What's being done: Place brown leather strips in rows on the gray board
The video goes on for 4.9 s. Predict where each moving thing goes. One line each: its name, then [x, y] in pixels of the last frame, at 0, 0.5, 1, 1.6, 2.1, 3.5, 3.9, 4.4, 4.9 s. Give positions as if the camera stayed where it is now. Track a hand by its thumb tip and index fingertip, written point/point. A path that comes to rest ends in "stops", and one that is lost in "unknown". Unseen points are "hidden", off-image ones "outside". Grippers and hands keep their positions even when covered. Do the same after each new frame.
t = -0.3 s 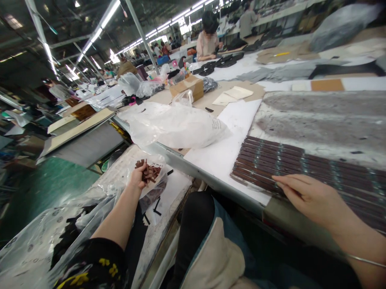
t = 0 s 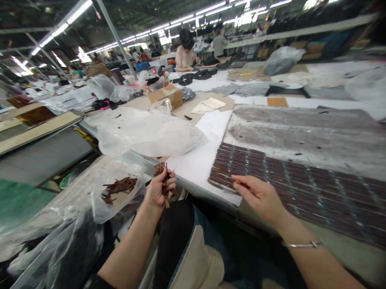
bunch of brown leather strips: [163, 178] [225, 159] [217, 152] [200, 148] [204, 151] [211, 158] stops
brown leather strip: hidden hidden [232, 160] [222, 158] [215, 157] [218, 160] stops
left hand: [168, 170]/[168, 173] [233, 152]/[232, 156] [226, 148]/[227, 155] [205, 146]/[205, 150] [207, 153]/[207, 154] [211, 161]/[214, 165] [212, 163]/[213, 167] stops
right hand: [239, 188]/[232, 179] [237, 171]/[234, 169] [236, 163]/[237, 168] [230, 161]/[232, 166] [221, 159]/[222, 164] [221, 160]/[223, 165] [221, 161]/[224, 165] [223, 161]/[227, 166] [224, 161]/[229, 167]

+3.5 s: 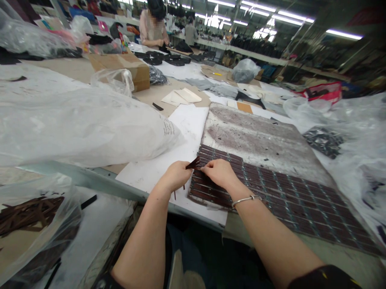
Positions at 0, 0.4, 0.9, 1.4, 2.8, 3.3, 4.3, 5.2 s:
bunch of brown leather strips: [192, 165] [193, 166] [193, 167] [194, 168] [194, 167] [192, 163] [191, 157] [185, 153]
left hand: [191, 170]/[195, 174] [193, 172]/[194, 177] [195, 173]/[195, 178] [195, 174]/[195, 179] [194, 173]/[195, 178] [195, 169]/[195, 173] [204, 157]/[204, 162] [198, 152]/[195, 154]
right hand: [203, 168]/[204, 173] [203, 168]/[205, 173] [205, 169]/[208, 175] [206, 169]/[211, 175] [217, 167]/[218, 171] [217, 176]/[209, 174] [205, 152]/[204, 154] [206, 159]/[206, 162]

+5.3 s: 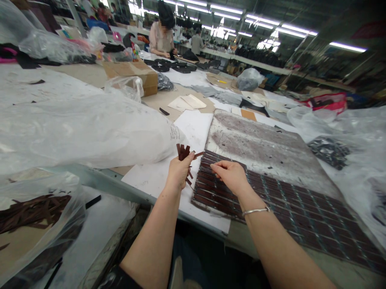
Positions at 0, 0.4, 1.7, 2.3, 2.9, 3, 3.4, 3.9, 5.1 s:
bunch of brown leather strips: [183, 156] [188, 158] [197, 168] [197, 169] [198, 169] [198, 169] [199, 169] hidden [180, 154]
left hand: [195, 153]/[194, 156] [196, 158]/[196, 161] [197, 174]/[200, 178] stops
right hand: [212, 165]/[211, 169] [210, 167]/[211, 173] [209, 168]/[209, 172] [213, 169]/[214, 174] [214, 171]/[215, 175] [214, 171]/[215, 175] [214, 172]/[216, 176] [222, 174]/[214, 171] [211, 174]/[202, 171]

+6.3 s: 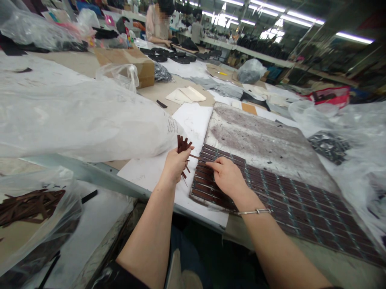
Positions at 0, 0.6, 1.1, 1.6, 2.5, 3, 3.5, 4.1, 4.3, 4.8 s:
bunch of brown leather strips: [183, 148] [186, 149] [196, 151] [187, 148] [197, 157] [188, 149] [198, 157] stops
left hand: [193, 150]/[194, 148] [195, 151]/[196, 149] [207, 154]/[207, 153] [196, 149]/[194, 150] [200, 165]/[203, 162] [195, 152]/[195, 150] [196, 165]/[202, 165] [198, 167]/[202, 169] stops
right hand: [216, 167]/[206, 163] [212, 169]/[203, 166] [207, 160]/[204, 162] [210, 159]/[210, 161] [210, 159]/[210, 161] [209, 157]/[209, 158] [210, 158]/[210, 160] [214, 160]/[212, 160] [218, 159]/[214, 158] [221, 164]/[212, 161]

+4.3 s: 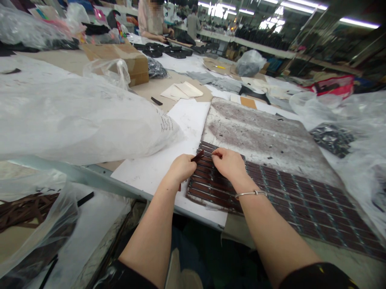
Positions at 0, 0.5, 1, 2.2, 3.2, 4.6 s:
bunch of brown leather strips: [196, 158] [196, 157] [196, 157] [177, 144] [181, 144] [182, 144]
left hand: [195, 165]/[199, 168] [195, 165]/[199, 167] [194, 165]/[198, 165] [187, 145]/[187, 142] [190, 146]/[190, 143] [191, 146]/[191, 144]
right hand: [215, 156]/[212, 155] [218, 162]/[209, 159] [216, 163]/[209, 162] [206, 160]/[201, 158] [207, 161]/[198, 157] [206, 161]/[197, 158]

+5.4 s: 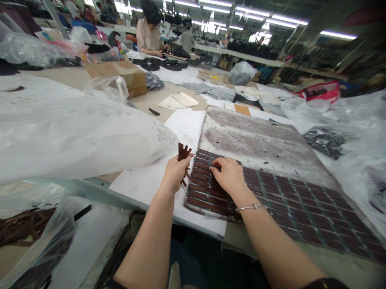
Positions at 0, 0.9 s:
right hand: [213, 166]/[214, 165] [205, 157]/[206, 161]

